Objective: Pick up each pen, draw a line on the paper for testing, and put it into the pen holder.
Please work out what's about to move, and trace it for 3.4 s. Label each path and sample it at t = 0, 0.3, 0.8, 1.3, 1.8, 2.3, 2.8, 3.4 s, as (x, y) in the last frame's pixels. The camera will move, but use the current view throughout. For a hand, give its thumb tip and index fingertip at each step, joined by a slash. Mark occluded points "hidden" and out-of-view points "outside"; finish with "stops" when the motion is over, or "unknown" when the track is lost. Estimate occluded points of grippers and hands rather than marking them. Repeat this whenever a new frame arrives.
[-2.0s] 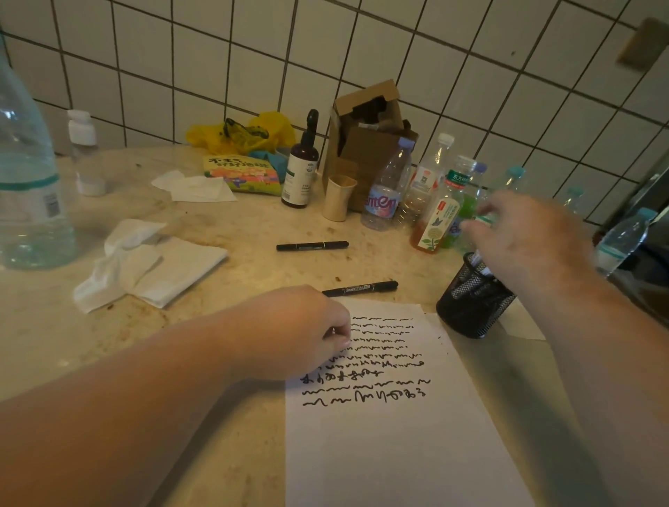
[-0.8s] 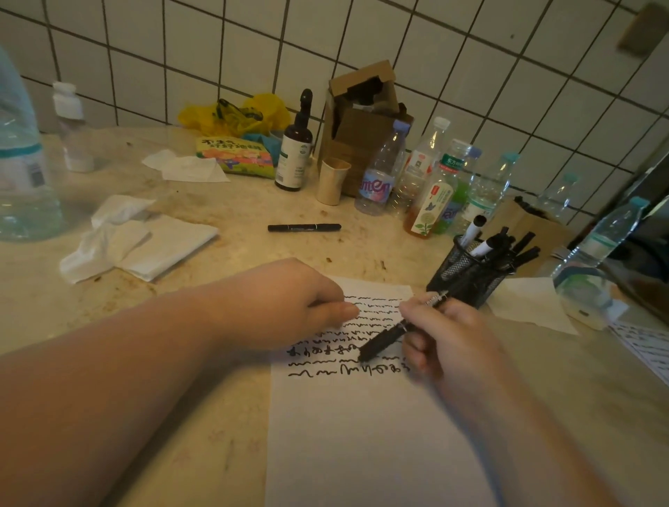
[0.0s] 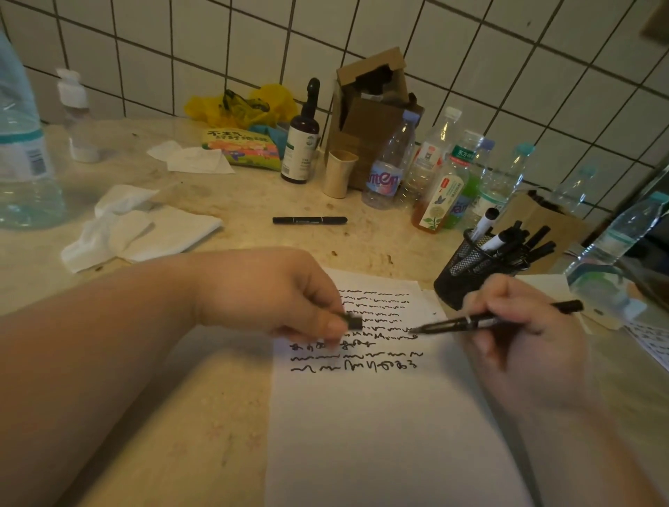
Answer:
black marker pen: (493, 318) (482, 322) (479, 326) (482, 326) (491, 316) (451, 303) (408, 302) (411, 302)
left hand: (351, 331)/(333, 349) (350, 308)/(324, 320) (342, 309)/(318, 319) (341, 309)/(319, 319) (348, 306)/(330, 318) (354, 306)/(349, 307) (359, 298)/(353, 306) (362, 295)/(358, 312)
right hand: (476, 305)/(473, 321) (460, 317)/(454, 330) (458, 324)/(451, 329) (461, 322)/(456, 331) (473, 304)/(469, 320) (449, 289)/(429, 295) (422, 308)/(409, 298) (417, 302)/(404, 293)

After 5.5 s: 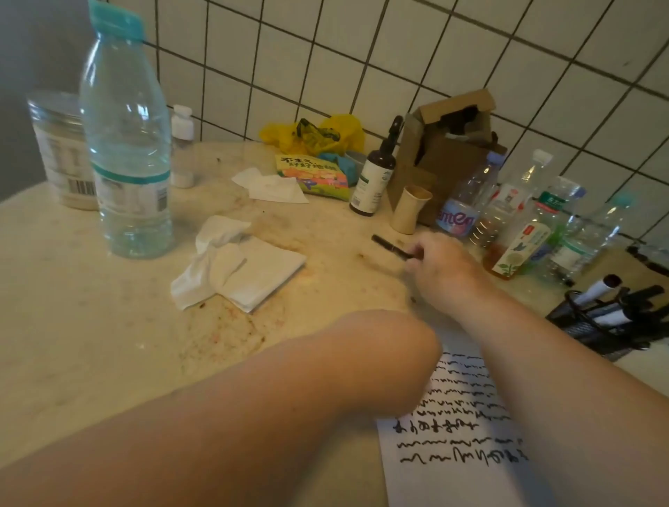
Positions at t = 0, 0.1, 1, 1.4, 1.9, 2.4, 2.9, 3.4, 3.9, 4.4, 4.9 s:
black marker pen: (406, 255) (429, 262) outside (581, 493) (548, 488) (555, 490) (601, 469) (595, 423) (534, 415) (534, 425) (595, 393)
right hand: (406, 255)/(404, 249) (420, 253)/(422, 247) (615, 413)/(620, 425) (500, 432)/(496, 453) (473, 450)/(471, 460) (481, 454)/(479, 464) (512, 408)/(518, 422) (541, 368)/(535, 377) (519, 400)/(501, 390) (516, 403)/(497, 398) (572, 364)/(538, 356)

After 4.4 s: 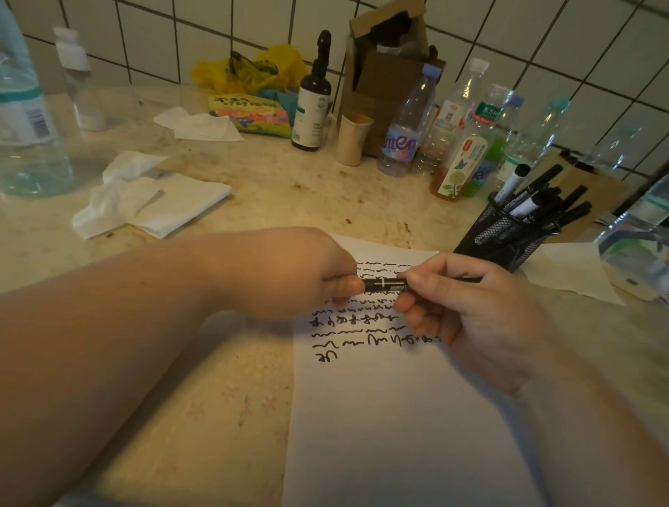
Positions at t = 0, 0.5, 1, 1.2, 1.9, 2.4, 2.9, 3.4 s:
black marker pen: (406, 283) (447, 252) (588, 187) (585, 182) hidden hidden hidden hidden
black mesh pen holder: (499, 237) (499, 237) (499, 237) (499, 237) (499, 237) (505, 239) (464, 216) (394, 240)
left hand: (362, 283)/(336, 304) (351, 271)/(338, 277) (344, 268)/(334, 277) (344, 269)/(335, 277) (343, 269)/(335, 274) (342, 267)/(334, 272) stops
right hand: (411, 280)/(401, 283) (467, 241)/(439, 240) (608, 163)/(579, 172) (597, 160)/(579, 168) (525, 162)/(538, 183) (496, 226)/(543, 215) (443, 214)/(467, 187) (365, 249)/(408, 211)

